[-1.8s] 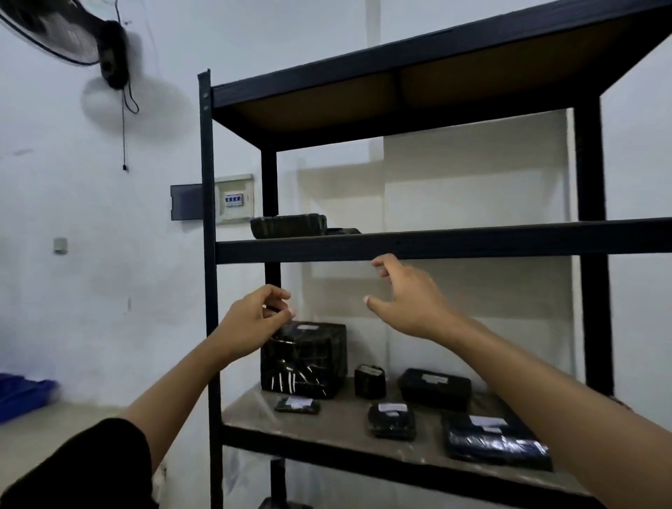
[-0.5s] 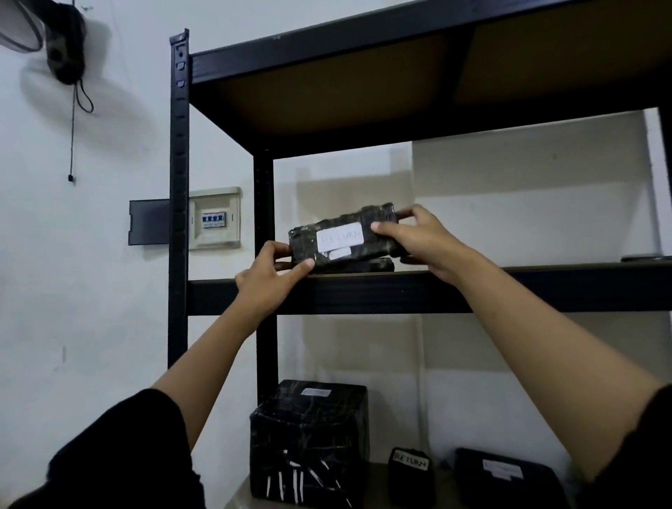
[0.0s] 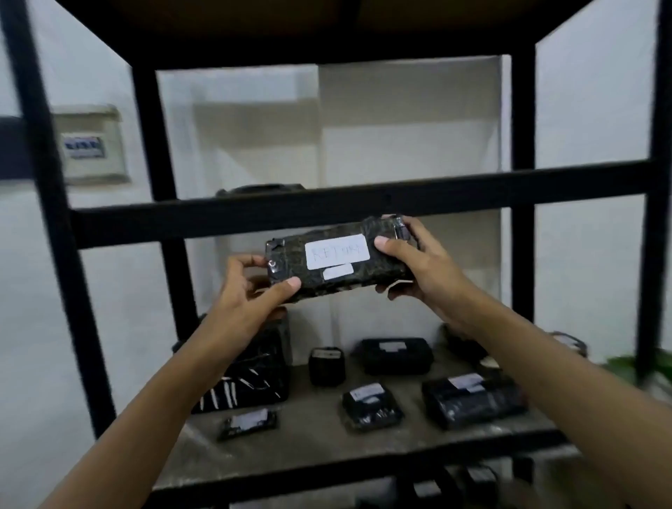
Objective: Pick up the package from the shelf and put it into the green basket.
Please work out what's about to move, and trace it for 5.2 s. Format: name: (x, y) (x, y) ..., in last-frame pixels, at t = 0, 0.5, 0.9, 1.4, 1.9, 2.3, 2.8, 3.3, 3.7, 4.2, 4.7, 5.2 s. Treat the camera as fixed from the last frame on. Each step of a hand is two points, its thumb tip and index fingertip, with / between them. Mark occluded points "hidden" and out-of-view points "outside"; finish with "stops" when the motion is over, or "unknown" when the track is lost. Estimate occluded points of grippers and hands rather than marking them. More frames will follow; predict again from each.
black wrapped rectangular package with white label: (338, 257) (663, 387) outside outside outside outside outside outside outside outside stops
left hand: (299, 275)/(278, 257) (527, 398)/(526, 398) outside outside outside/(658, 441) outside/(660, 434) outside/(660, 444) outside/(660, 444) outside/(662, 444) outside outside outside
right hand: (374, 241)/(376, 225) outside/(669, 343) outside outside outside outside outside outside outside outside outside outside

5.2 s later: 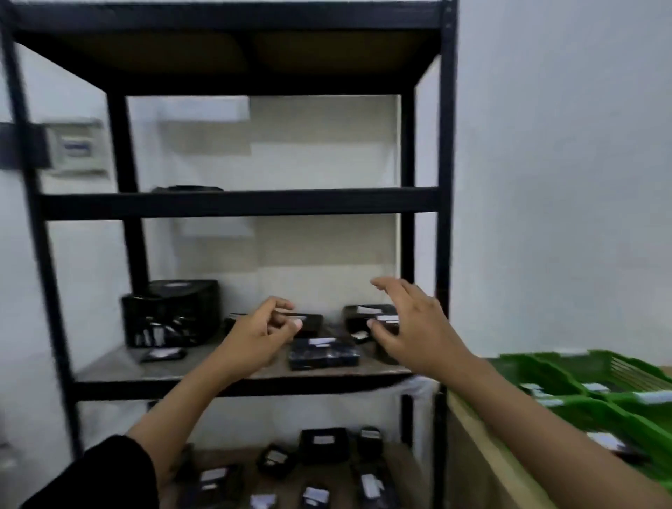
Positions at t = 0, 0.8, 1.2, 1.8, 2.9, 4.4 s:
flat black package labeled WAITING: (189, 189) (189, 189) (182, 191) (189, 171) (164, 196) hidden
left hand: (301, 322)/(299, 312) (124, 203)/(127, 201) (172, 182)/(160, 186) (173, 195)/(162, 177) (197, 308)/(190, 288) (413, 349)/(386, 327)
right hand: (368, 318)/(369, 279) (177, 210)/(183, 189) (194, 191)/(204, 196) (222, 184)/(219, 175) (236, 320)/(242, 305) (392, 356)/(407, 333)

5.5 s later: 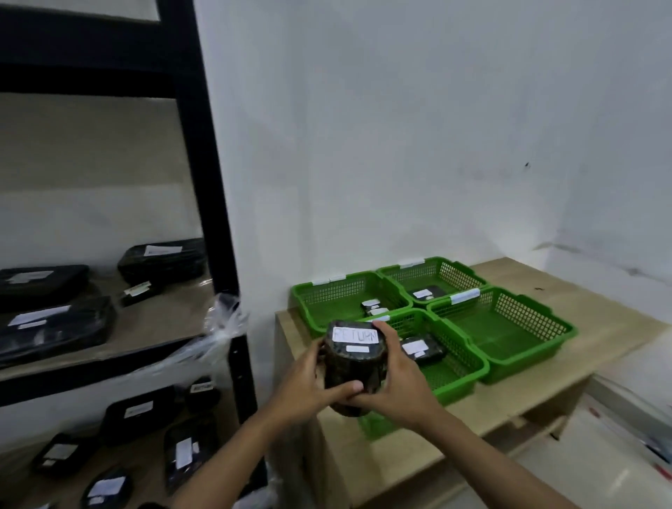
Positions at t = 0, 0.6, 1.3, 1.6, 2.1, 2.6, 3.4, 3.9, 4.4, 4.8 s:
black cylindrical package labeled RETURN: (354, 362) (425, 304) (342, 295) (329, 310) (328, 312) stops
left hand: (365, 387)/(339, 336) (366, 320)/(351, 310) (313, 305)/(301, 305) (313, 302)/(302, 307) (312, 307)/(300, 306) (311, 280)/(297, 283) (323, 262)/(311, 245) outside outside outside
right hand: (342, 396)/(370, 319) (417, 327)/(428, 279) (339, 315)/(343, 282) (330, 321)/(328, 300) (330, 308)/(328, 299) (359, 281)/(357, 261) (373, 282)/(359, 242) outside/(16, 327) outside (33, 316)/(63, 302)

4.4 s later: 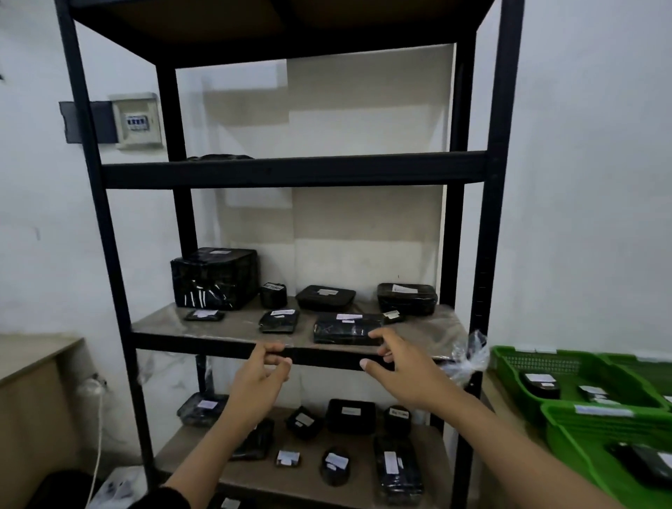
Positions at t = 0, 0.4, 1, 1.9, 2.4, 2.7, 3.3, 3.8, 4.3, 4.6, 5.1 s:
black wrapped rectangular package with white label: (653, 465) (653, 465) (653, 465) (653, 465) (653, 465) (653, 465) (653, 465) (653, 465) (653, 465) (653, 465) outside
long black package labeled RETURN: (348, 329) (348, 329) (359, 320) (416, 345) (562, 443) outside outside outside outside stops
left hand: (288, 358)/(286, 348) (318, 318)/(320, 316) (328, 309)/(329, 300) (353, 356)/(341, 351) (430, 440)/(415, 413) (564, 459)/(541, 438) (670, 477)/(669, 482) (670, 500)/(656, 498) outside/(662, 497) outside/(624, 437) outside/(640, 445)
right hand: (359, 358)/(366, 330) (372, 316)/(379, 312) (386, 323)/(386, 315) (436, 347)/(449, 334) (598, 441)/(622, 422) outside outside outside outside outside outside

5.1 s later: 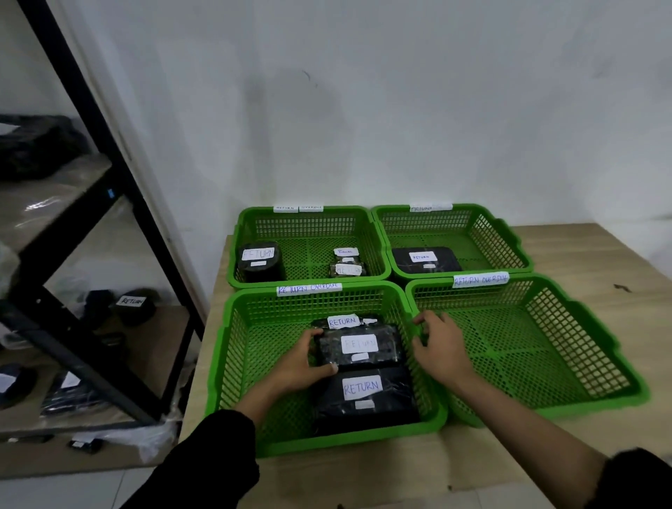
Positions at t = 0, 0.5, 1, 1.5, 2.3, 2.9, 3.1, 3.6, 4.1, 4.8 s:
left hand: (337, 367)/(323, 329) (302, 330)/(296, 299) (162, 344)/(154, 315) outside outside outside outside outside outside outside
right hand: (414, 337)/(414, 317) (388, 341)/(401, 309) (270, 398)/(291, 315) outside outside outside outside outside outside outside

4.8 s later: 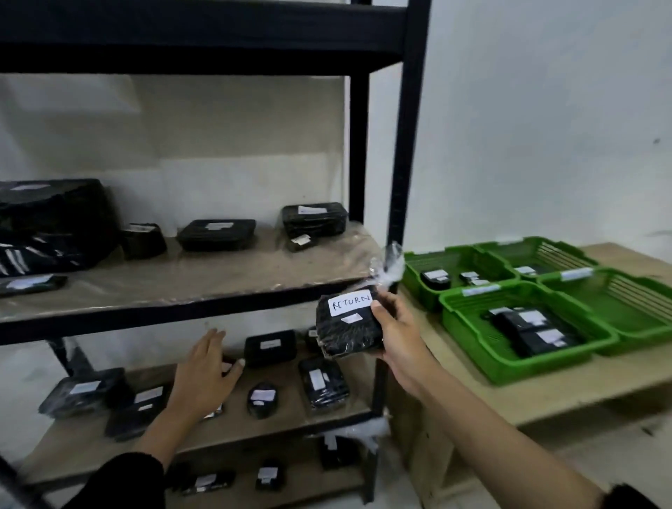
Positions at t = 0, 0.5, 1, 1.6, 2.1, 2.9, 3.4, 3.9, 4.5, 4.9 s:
small square black package labeled RETURN: (350, 320) (531, 334) (610, 323) (549, 280) (497, 261) (458, 290) (463, 285) stops
left hand: (241, 358)/(222, 328) (428, 346)/(406, 324) (504, 336)/(482, 318) (453, 285)/(433, 278) (440, 273)/(422, 267) (442, 272)/(424, 266) (442, 272)/(423, 266) (452, 254)/(428, 250) (468, 281)/(450, 271) (429, 337)/(413, 321)
right hand: (372, 303)/(369, 293) (548, 316)/(544, 306) (621, 310)/(614, 305) (552, 274)/(548, 267) (502, 252)/(500, 253) (466, 284)/(468, 282) (477, 273)/(475, 272) (519, 257)/(516, 251) (543, 279)/(535, 268) (517, 331)/(506, 317)

